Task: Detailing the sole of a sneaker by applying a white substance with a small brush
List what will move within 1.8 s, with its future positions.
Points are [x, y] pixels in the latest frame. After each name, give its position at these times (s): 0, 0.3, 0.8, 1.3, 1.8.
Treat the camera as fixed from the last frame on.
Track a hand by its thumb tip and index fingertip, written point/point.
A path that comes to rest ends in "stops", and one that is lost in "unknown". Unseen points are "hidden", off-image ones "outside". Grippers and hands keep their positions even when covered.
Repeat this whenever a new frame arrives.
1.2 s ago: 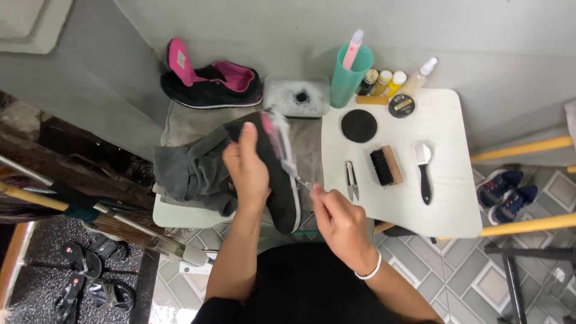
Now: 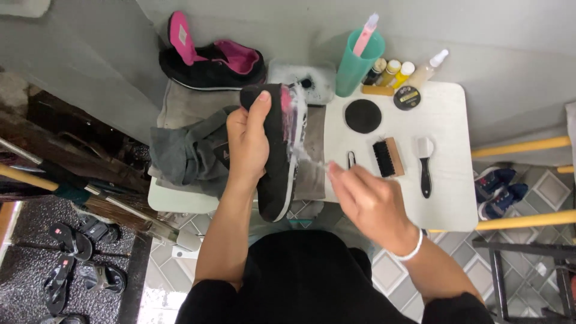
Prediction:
black sneaker with pink and white sole: [279, 151] [278, 143] [283, 106] [275, 92] [266, 118]
small clear toothbrush: [318, 164] [319, 160] [323, 150] [331, 127] [351, 102]
left hand: [261, 102]/[266, 132] [260, 94]/[266, 125] [263, 52]/[267, 84] [252, 40]/[264, 69] [232, 80]/[249, 79]
right hand: [334, 172]/[336, 185] [337, 168]/[341, 183] [343, 154]/[350, 172] [356, 136]/[357, 143] [358, 113]/[357, 111]

